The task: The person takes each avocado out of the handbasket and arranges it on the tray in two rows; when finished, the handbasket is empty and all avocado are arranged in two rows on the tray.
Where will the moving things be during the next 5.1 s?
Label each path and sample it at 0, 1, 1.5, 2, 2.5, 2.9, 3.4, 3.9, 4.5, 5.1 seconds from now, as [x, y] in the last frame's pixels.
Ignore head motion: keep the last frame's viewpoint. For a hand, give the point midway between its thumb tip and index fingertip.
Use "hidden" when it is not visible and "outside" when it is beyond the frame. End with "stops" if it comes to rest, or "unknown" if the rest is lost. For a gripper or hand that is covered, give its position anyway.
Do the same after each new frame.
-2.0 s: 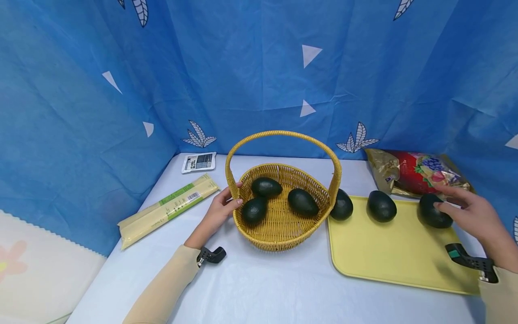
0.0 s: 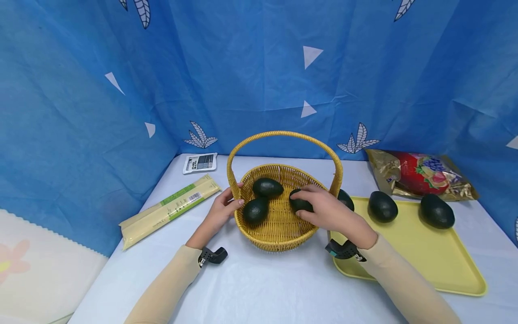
dark green avocado: [301, 202] [296, 215] [296, 215] [294, 206] [317, 220] [346, 224] [362, 232] [356, 240] [350, 245] [347, 249]
right hand: [295, 207] [289, 214] [290, 215] [291, 205] [318, 217] [347, 221] [363, 226] [355, 236] [346, 240] [345, 240]

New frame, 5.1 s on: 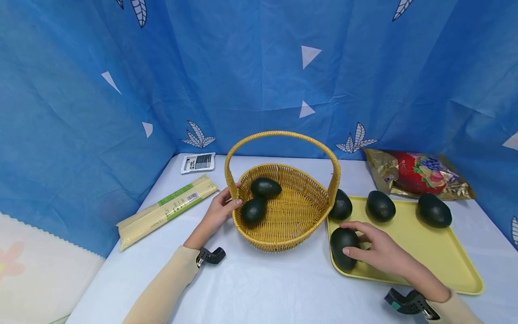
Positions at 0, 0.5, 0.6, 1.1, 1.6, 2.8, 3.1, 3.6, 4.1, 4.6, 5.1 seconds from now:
dark green avocado: [253, 212] [253, 212] [253, 212] [253, 212] [253, 212] [253, 212] [253, 212] [253, 214] [254, 221] stops
right hand: [343, 239] [346, 234] [346, 233] [350, 229] [352, 223] [269, 200] [259, 203] [248, 206] [247, 220] [248, 225] [249, 226]

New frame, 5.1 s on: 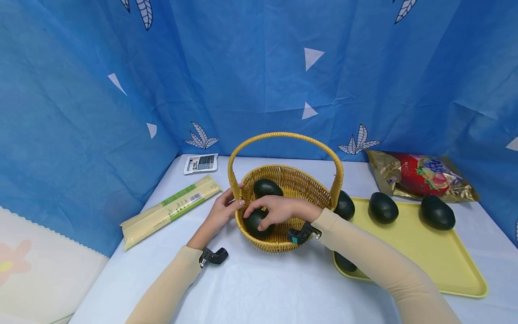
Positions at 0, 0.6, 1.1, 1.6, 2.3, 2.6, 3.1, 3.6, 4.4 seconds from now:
dark green avocado: [258, 223] [267, 212] [290, 211] [324, 213] [382, 227] [396, 236] [401, 252] [402, 255] [407, 261]
right hand: [251, 226] [258, 217] [281, 212] [318, 215] [381, 225] [394, 230] [398, 246] [398, 248] [402, 249]

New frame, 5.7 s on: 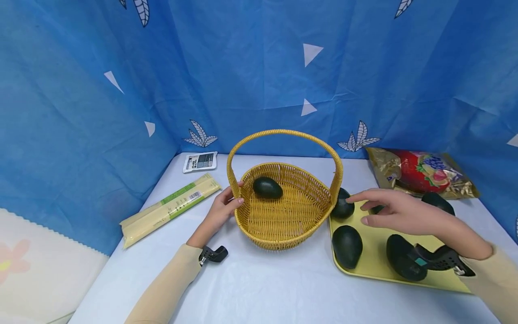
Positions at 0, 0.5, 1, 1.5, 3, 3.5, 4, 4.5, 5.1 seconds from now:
dark green avocado: [268, 188] [268, 188] [268, 188] [267, 188] [267, 191] [270, 191] [282, 197] [312, 203] [377, 219]
right hand: [357, 213] [299, 206] [272, 191] [262, 188] [259, 192] [262, 193] [274, 199] [307, 206] [377, 219]

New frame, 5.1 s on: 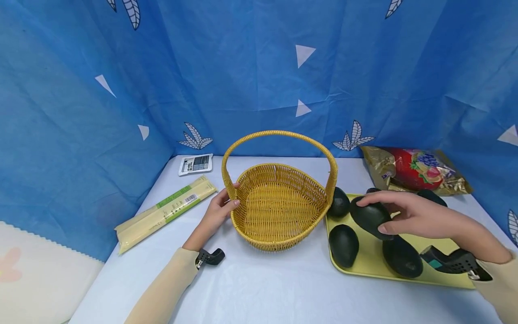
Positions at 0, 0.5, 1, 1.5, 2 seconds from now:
dark green avocado: [372, 218] [421, 226] [444, 242] [452, 253] [457, 256]
right hand: [371, 217] [418, 223] [444, 235] [447, 248] [455, 250]

